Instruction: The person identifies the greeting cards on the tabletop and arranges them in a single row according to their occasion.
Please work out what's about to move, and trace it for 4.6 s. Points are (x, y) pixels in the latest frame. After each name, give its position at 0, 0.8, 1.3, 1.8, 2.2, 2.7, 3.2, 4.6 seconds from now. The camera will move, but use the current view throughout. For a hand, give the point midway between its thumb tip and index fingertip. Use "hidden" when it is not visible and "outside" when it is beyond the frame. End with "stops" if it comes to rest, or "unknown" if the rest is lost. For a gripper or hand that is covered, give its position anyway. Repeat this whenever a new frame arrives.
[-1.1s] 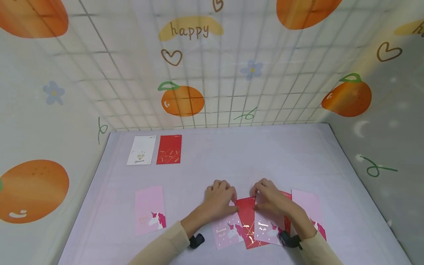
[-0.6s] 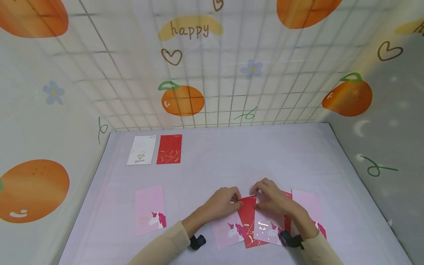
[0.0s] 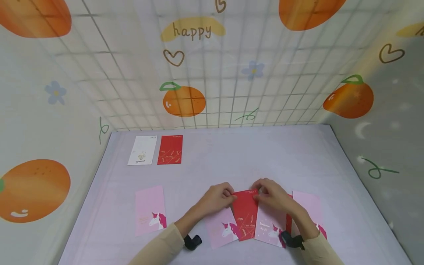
red card with gold pattern: (246, 214) (245, 206) (244, 191) (243, 187) (241, 187) (237, 184) (230, 175) (220, 169)
pink unicorn card: (270, 224) (259, 224) stops
left hand: (234, 197) (233, 192) (233, 193) (228, 195) (226, 196) (222, 193) (215, 186) (206, 180)
right hand: (250, 194) (250, 184) (255, 173) (256, 169) (254, 169) (250, 167) (243, 175) (233, 174)

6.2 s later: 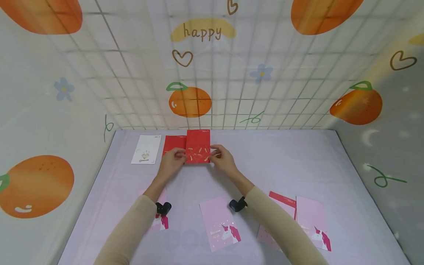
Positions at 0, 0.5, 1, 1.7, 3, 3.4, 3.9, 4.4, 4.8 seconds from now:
left hand: (185, 154) (186, 155) (186, 155) (187, 155) (186, 155) (187, 155) (186, 155) (190, 157) (196, 164)
right hand: (209, 152) (208, 153) (207, 154) (206, 154) (206, 154) (206, 154) (208, 154) (216, 157) (222, 163)

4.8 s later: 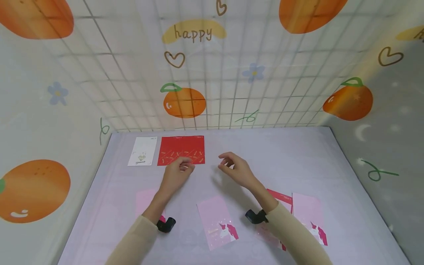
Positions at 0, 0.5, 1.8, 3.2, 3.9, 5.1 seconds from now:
red card with gold pattern: (282, 197) (282, 197) (282, 197) (282, 197) (280, 196) (269, 185)
pink unicorn card: (266, 231) (266, 231) (266, 231) (266, 231) (274, 219) (270, 216)
left hand: (192, 164) (199, 172) (225, 177) (265, 190) (264, 189) (256, 175)
right hand: (218, 162) (228, 167) (268, 176) (289, 185) (289, 186) (278, 177)

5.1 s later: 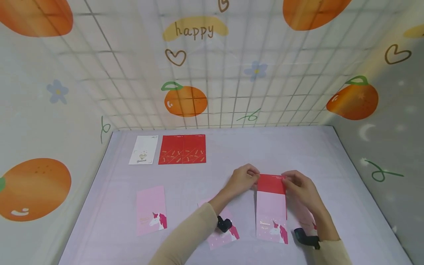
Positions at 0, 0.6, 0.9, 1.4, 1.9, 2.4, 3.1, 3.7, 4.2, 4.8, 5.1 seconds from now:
red card with gold pattern: (271, 185) (262, 182) (253, 179) (238, 175) (227, 175) (223, 173) (223, 172) (222, 173) (221, 172) (220, 170) (219, 169)
pink unicorn card: (272, 217) (270, 216) (267, 216) (256, 220) stops
left hand: (258, 175) (248, 165) (238, 161) (224, 157) (213, 157) (208, 168) (208, 180) (210, 182) (210, 182) (207, 179) (207, 178)
right hand: (279, 177) (271, 166) (261, 162) (247, 158) (237, 156) (234, 154) (234, 154) (234, 154) (234, 153) (235, 165) (235, 171)

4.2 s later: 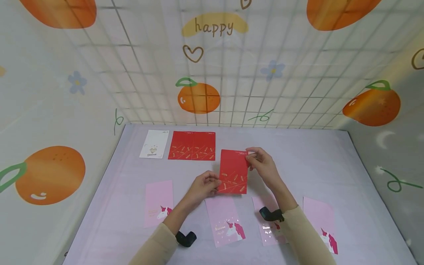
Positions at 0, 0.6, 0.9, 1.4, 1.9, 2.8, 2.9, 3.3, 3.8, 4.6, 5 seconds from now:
red card with gold pattern: (233, 172) (231, 169) (230, 168) (231, 168) (231, 168) (229, 158) (229, 156) (230, 150) (228, 145) stops
left hand: (219, 180) (217, 177) (216, 176) (217, 177) (216, 176) (216, 165) (216, 164) (216, 157) (216, 152) stops
right hand: (245, 153) (246, 165) (245, 171) (243, 174) (242, 174) (241, 165) (241, 163) (240, 157) (239, 151) (237, 150) (236, 149)

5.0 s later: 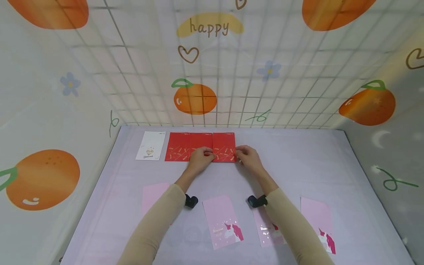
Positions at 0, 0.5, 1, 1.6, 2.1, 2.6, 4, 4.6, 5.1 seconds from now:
left hand: (213, 153) (213, 153) (213, 153) (213, 152) (213, 155) (206, 165) (203, 189) (205, 203) (206, 208)
right hand: (234, 150) (233, 149) (233, 150) (235, 148) (237, 151) (238, 158) (233, 185) (229, 193) (227, 199)

